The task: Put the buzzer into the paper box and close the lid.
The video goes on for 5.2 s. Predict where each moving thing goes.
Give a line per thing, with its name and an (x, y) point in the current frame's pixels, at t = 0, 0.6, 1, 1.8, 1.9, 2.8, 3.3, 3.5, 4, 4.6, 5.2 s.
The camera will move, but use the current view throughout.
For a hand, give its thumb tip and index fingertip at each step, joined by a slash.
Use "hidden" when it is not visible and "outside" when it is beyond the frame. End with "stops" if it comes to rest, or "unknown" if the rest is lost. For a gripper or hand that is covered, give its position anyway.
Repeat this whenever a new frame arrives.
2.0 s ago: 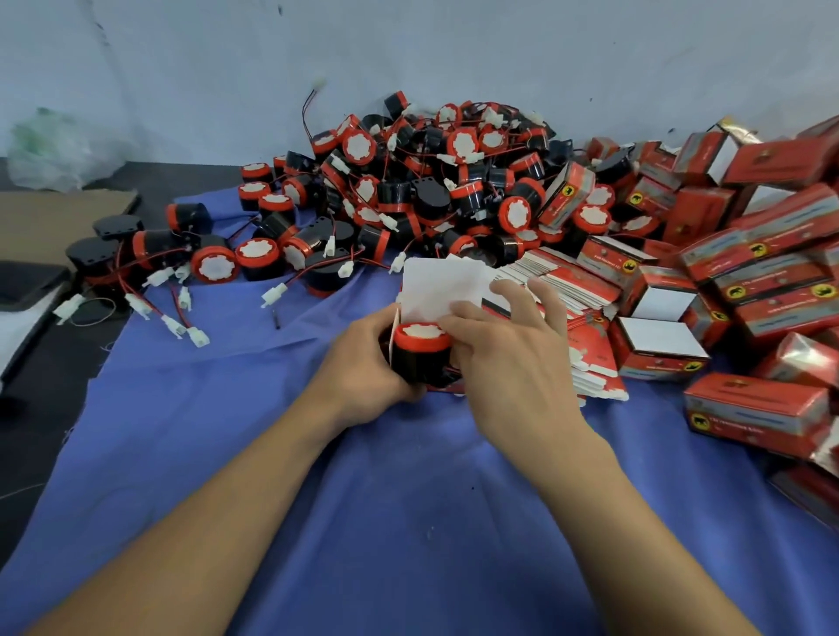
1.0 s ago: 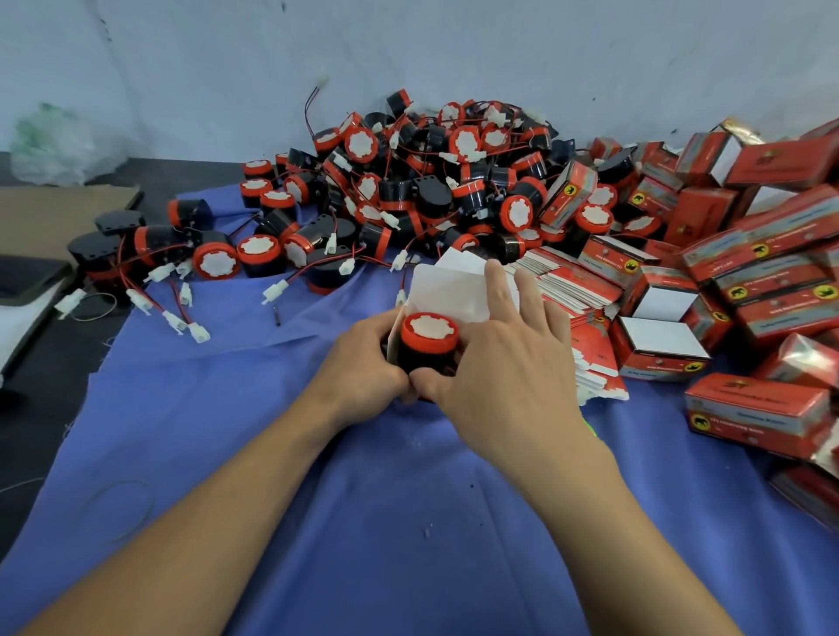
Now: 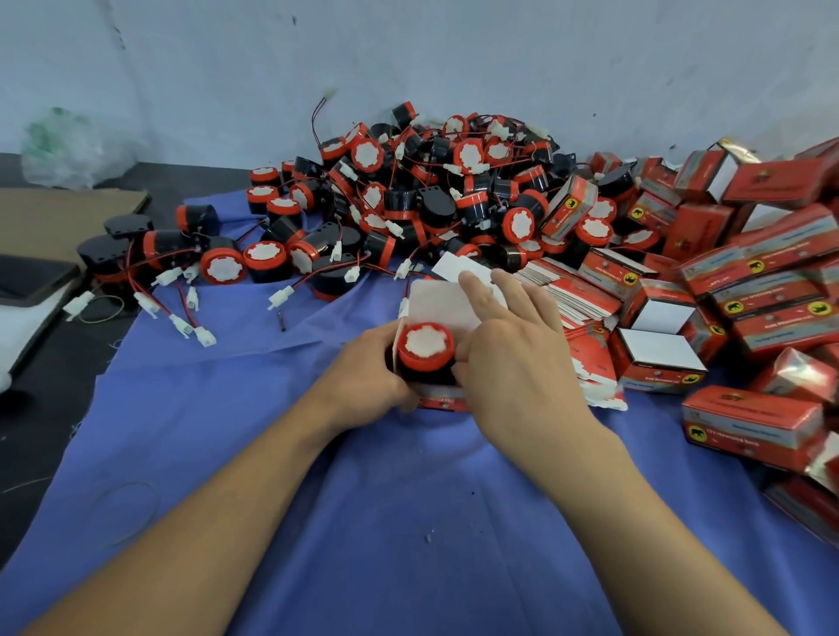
red paper box: (435, 354) (440, 359) (439, 360) (434, 362) (434, 361) (437, 365) (444, 367) (446, 365) (445, 369) (437, 370) (434, 376)
left hand: (408, 409)/(438, 351) (438, 365)/(438, 343) (439, 364)/(439, 339) (440, 365)/(438, 340) (445, 364)/(440, 340) (440, 369)/(439, 350) (445, 370)/(442, 351) (450, 370)/(443, 348) (451, 368)/(440, 343) (389, 338)/(443, 328) (414, 368)/(442, 333)
right hand: (463, 371)/(460, 374) (497, 404)/(503, 387) (452, 366)/(478, 336) (468, 362)/(475, 382) (464, 366)/(470, 388) (459, 367)/(476, 378) (459, 376)/(490, 363) (458, 363)/(478, 355) (489, 363)/(461, 352) (464, 363)/(445, 338) (455, 345)/(457, 331)

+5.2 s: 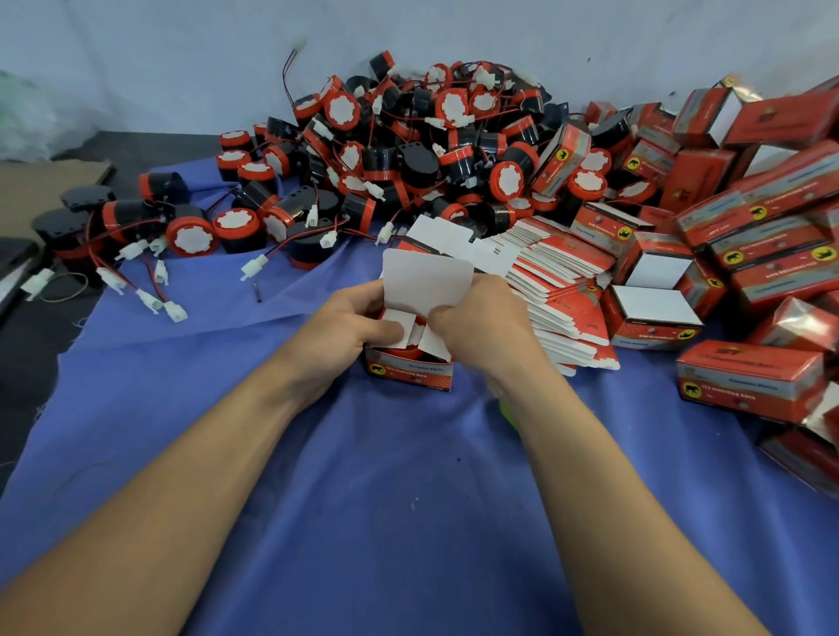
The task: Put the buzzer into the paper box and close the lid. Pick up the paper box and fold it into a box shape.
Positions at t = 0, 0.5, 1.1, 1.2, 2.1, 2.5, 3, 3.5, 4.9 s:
red paper box: (416, 341) (405, 363) (424, 372) (424, 372) (424, 381) (423, 380) (415, 378) (634, 174) (634, 174)
red paper box: (452, 248) (452, 248) (452, 248) (452, 248) (452, 248) (452, 248) (452, 248) (452, 248) (400, 287)
left hand: (396, 335)/(424, 297) (382, 347)/(421, 328) (419, 380)/(431, 330) (418, 368)/(433, 327) (414, 343)/(426, 339) (418, 353)/(436, 335) (384, 305)/(413, 313) (365, 313)/(388, 295) (372, 302)/(398, 281)
right hand: (439, 309)/(441, 294) (469, 352)/(415, 336) (443, 370)/(430, 328) (443, 362)/(427, 328) (444, 352)/(425, 340) (435, 364)/(449, 362) (420, 405)/(459, 367) (491, 256)/(487, 229) (371, 328)/(400, 270)

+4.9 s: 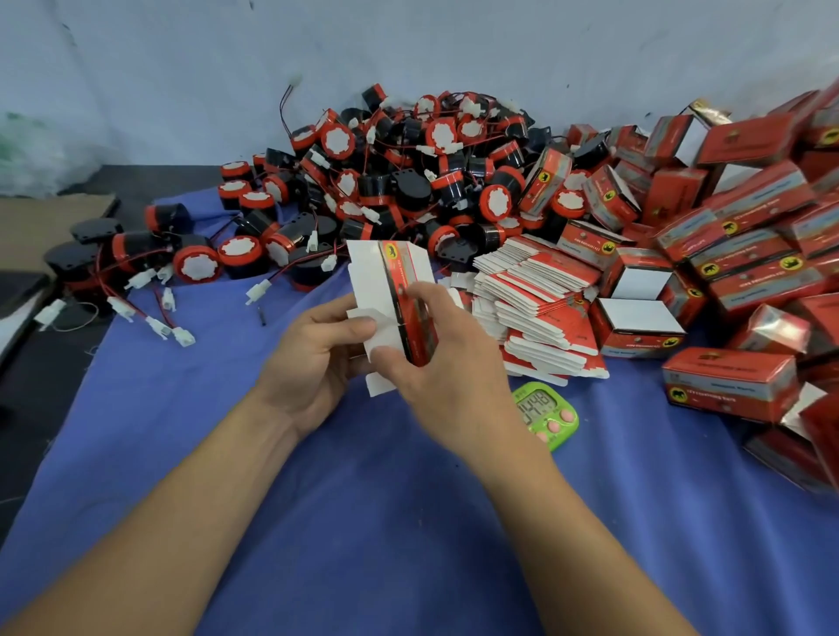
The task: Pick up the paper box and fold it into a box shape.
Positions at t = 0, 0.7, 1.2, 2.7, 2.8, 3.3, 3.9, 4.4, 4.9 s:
red paper box: (400, 308) (412, 319) (425, 326) (411, 340) (411, 343) (410, 347) (412, 356) (409, 354) (454, 296)
left hand: (374, 322)/(397, 301) (386, 344)/(383, 265) (414, 353)/(393, 263) (392, 326)/(406, 303) (397, 344)/(400, 309) (392, 326)/(414, 301) (406, 344)/(411, 305) (364, 300)/(377, 272) (401, 360)/(397, 278)
right hand: (374, 347)/(399, 292) (460, 305)/(451, 284) (472, 307)/(451, 290) (446, 330)/(435, 342) (444, 331)/(423, 322) (439, 336)/(424, 341) (434, 343)/(449, 315) (421, 327)/(416, 354) (430, 346)/(427, 353)

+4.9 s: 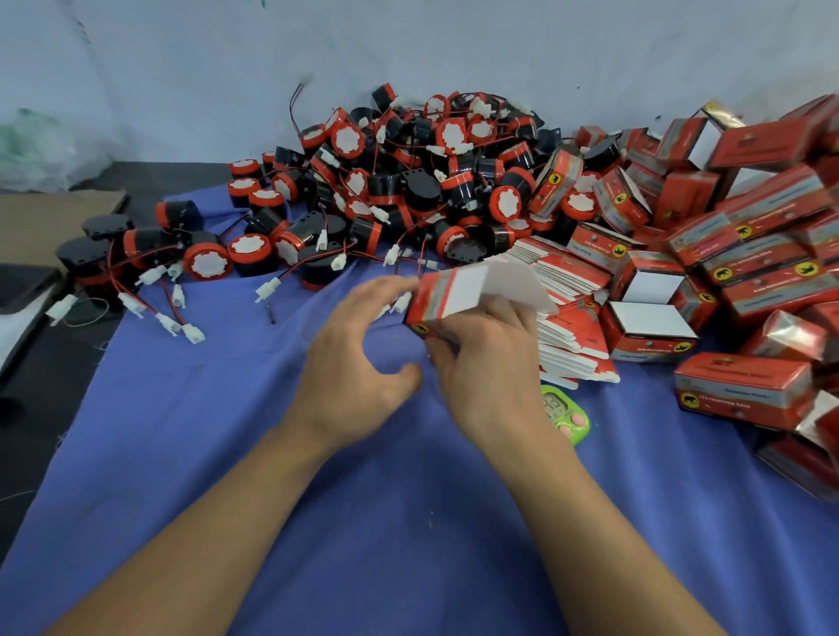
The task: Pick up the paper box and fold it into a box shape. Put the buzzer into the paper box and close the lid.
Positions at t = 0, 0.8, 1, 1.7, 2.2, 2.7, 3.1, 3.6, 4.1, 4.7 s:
red paper box: (465, 296) (399, 324) (398, 324) (399, 326) (406, 338) (399, 349) (403, 339) (399, 342) stops
red and black buzzer: hidden (451, 239) (452, 236) (530, 197) (386, 332) (390, 350) (387, 343) (390, 345) (387, 343) (383, 345)
left hand: (410, 360)/(408, 278) (384, 385)/(380, 323) (385, 384)/(381, 320) (389, 385)/(388, 321) (384, 389)/(386, 339) (406, 348)/(411, 329) (411, 340)/(396, 321) stops
right hand: (439, 347)/(437, 353) (437, 267)/(464, 248) (449, 269)/(458, 239) (543, 221)/(516, 215) (424, 297)/(401, 305) (422, 307)/(417, 305) (482, 391)/(481, 364) (428, 318)/(416, 327) (443, 342)/(429, 359) (417, 316)/(416, 325)

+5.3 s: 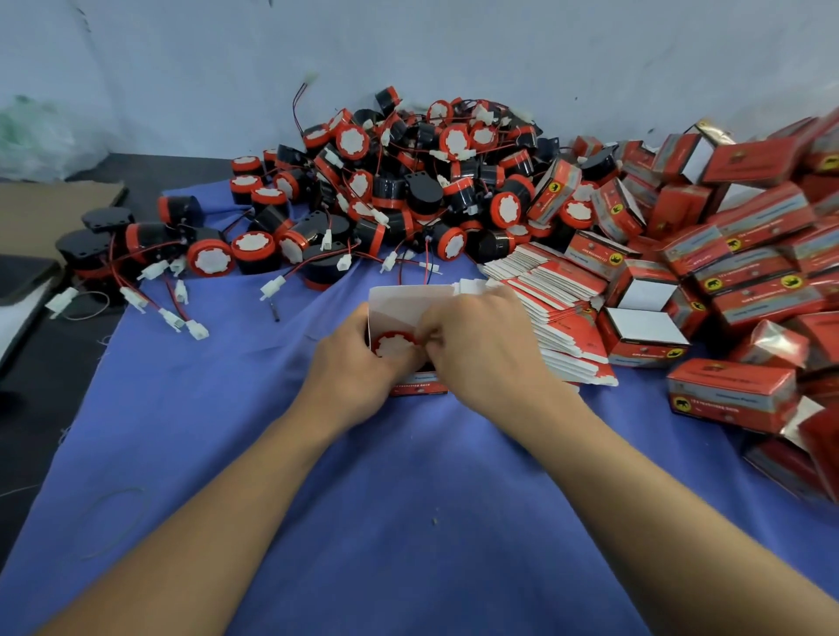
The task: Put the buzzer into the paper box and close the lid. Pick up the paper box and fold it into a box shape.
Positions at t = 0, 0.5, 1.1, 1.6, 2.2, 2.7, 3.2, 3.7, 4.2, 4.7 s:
red paper box: (405, 344) (414, 345) (411, 352) (417, 373) (420, 376) (422, 378) (420, 378) (625, 153) (664, 229) (664, 229)
red paper box: hidden hidden hidden hidden hidden hidden hidden hidden (536, 261) (515, 228)
left hand: (419, 349)/(409, 322) (425, 347)/(418, 317) (394, 350)/(418, 321) (401, 357)/(421, 347) (417, 380)/(426, 350) (420, 377)/(425, 351) (405, 364)/(422, 353) (366, 308)/(390, 310) (376, 325)/(389, 313) (381, 325)/(391, 309)
right hand: (441, 331)/(431, 343) (440, 338)/(426, 331) (441, 350)/(419, 324) (453, 369)/(414, 348) (434, 387)/(412, 347) (433, 367)/(413, 348) (445, 358)/(423, 334) (594, 233)/(575, 229) (519, 272)/(555, 255) (561, 192)/(567, 252)

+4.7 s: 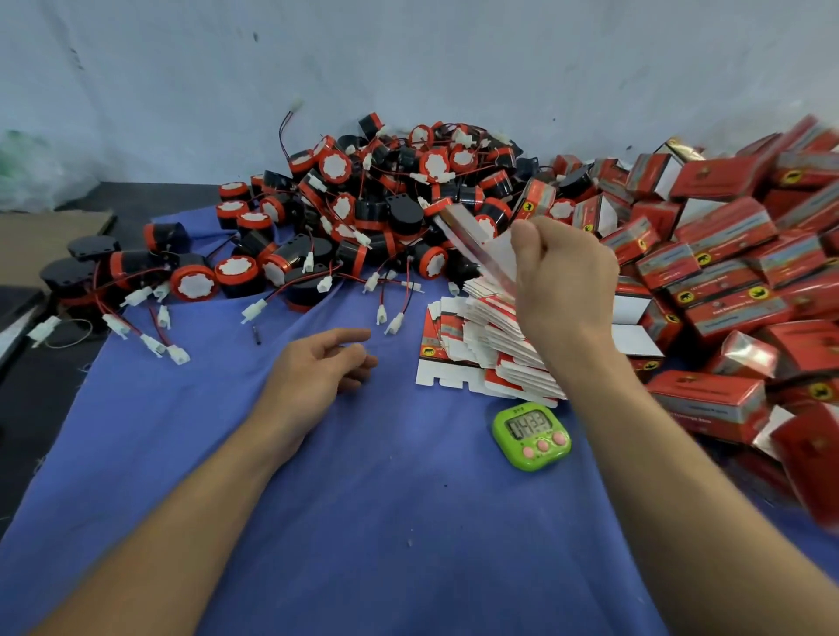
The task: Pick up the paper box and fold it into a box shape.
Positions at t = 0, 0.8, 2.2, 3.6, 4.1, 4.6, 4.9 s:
red paper box: (482, 249) (403, 316) (385, 360) (413, 382) (413, 376) (397, 381) (390, 376)
left hand: (360, 346)/(370, 330) (364, 365)/(380, 344) (377, 352)/(384, 325) (401, 368)/(418, 332) (395, 355)/(411, 336) (387, 335)/(408, 336) (379, 331)/(386, 313)
right hand: (524, 214)/(532, 271) (368, 381)/(367, 321) (430, 327)/(414, 330) (429, 367)/(418, 329) (446, 323)/(411, 345) (427, 340)/(401, 337) (403, 379)/(389, 299)

